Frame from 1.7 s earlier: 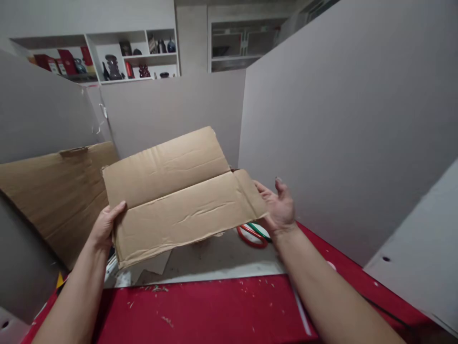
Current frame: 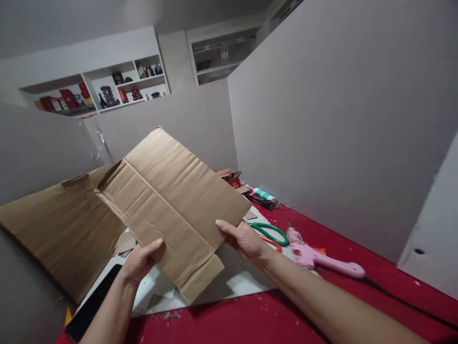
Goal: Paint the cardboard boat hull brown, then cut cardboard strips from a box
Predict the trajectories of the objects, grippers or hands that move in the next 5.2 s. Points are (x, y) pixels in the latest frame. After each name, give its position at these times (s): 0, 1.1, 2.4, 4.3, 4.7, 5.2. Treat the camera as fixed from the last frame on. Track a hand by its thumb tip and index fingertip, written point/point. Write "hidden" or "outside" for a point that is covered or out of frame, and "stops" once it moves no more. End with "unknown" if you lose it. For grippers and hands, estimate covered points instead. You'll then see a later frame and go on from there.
creased brown cardboard sheet: (170, 208) (181, 208) (152, 193) (163, 192) (168, 196) (173, 198)
orange and green scissors: (265, 234) (265, 234) (252, 231) (243, 262) (238, 256) (239, 260)
left hand: (164, 240)/(164, 232) (165, 239)/(161, 234) (161, 233)/(160, 225) (163, 235)/(163, 221) (169, 238)/(167, 220) (172, 241)/(170, 222)
right hand: (218, 221)/(211, 208) (230, 219)/(228, 194) (258, 239)/(258, 231) (240, 273)/(243, 273) (232, 263)/(240, 271) (231, 264)/(247, 277)

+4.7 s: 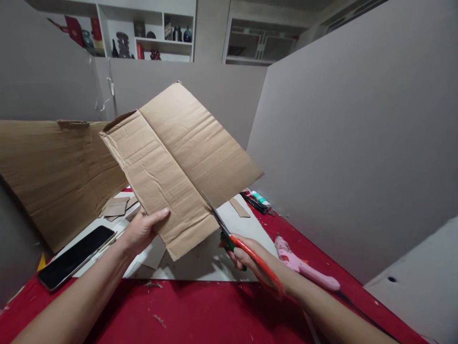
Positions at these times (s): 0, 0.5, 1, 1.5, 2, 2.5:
creased brown cardboard sheet: (177, 167) (182, 171) (182, 173) (180, 175) (184, 178) (186, 179)
left hand: (170, 210)/(168, 193) (173, 213)/(171, 195) (172, 213)/(171, 196) (170, 209)/(169, 198) (175, 214)/(175, 202) (177, 214)/(176, 203)
right hand: (228, 248)/(230, 256) (229, 248)/(237, 262) (228, 252)/(238, 267) (228, 252)/(235, 268) (227, 246)/(237, 264) (228, 251)/(238, 269)

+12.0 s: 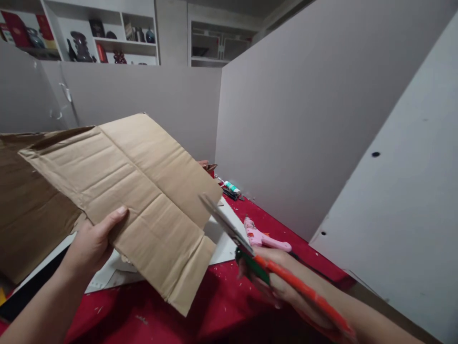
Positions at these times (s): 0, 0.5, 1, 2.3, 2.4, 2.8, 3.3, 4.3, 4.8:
creased brown cardboard sheet: (143, 196) (160, 201) (150, 199) (177, 211) (178, 213) (177, 214) (181, 220) (194, 231) (198, 234)
orange and green scissors: hidden (234, 248) (234, 252) (229, 238) (230, 238) (227, 243) stops
left hand: (134, 208)/(127, 192) (139, 215)/(133, 198) (140, 224)/(130, 203) (158, 225)/(153, 206) (159, 226)/(155, 208) (157, 232)/(156, 216) (146, 214)/(144, 201) (160, 227)/(159, 214) (161, 231)/(162, 220)

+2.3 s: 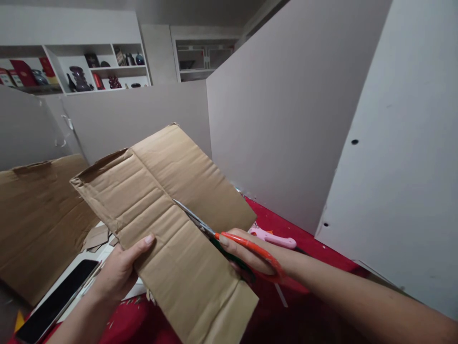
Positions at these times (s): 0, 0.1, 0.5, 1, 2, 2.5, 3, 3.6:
creased brown cardboard sheet: (175, 220) (177, 222) (176, 223) (181, 228) (195, 238) (198, 240) (199, 242) (199, 236)
orange and green scissors: (225, 241) (225, 240) (224, 245) (226, 252) (224, 247) (226, 249) (225, 245) (222, 241)
left hand: (158, 235)/(154, 218) (159, 236)/(156, 219) (158, 242)/(158, 227) (147, 226)/(145, 214) (161, 238)/(161, 225) (162, 241)/(164, 230) (151, 225)/(149, 214) (151, 226)/(151, 217)
right hand: (217, 239)/(234, 262) (217, 242)/(234, 258) (215, 251)/(233, 264) (216, 255)/(233, 271) (213, 249)/(231, 267) (216, 253)/(235, 267) (216, 243)/(234, 263) (214, 243)/(232, 260)

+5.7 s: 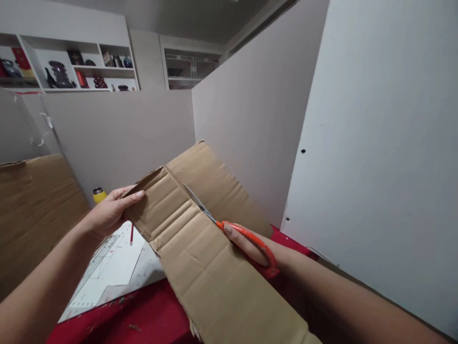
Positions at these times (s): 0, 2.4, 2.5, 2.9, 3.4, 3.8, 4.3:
creased brown cardboard sheet: (211, 234) hidden hidden (216, 236) (214, 235) (183, 225) (118, 249)
orange and green scissors: (225, 226) hidden (227, 219) (216, 227) (211, 220) (170, 214) (96, 239)

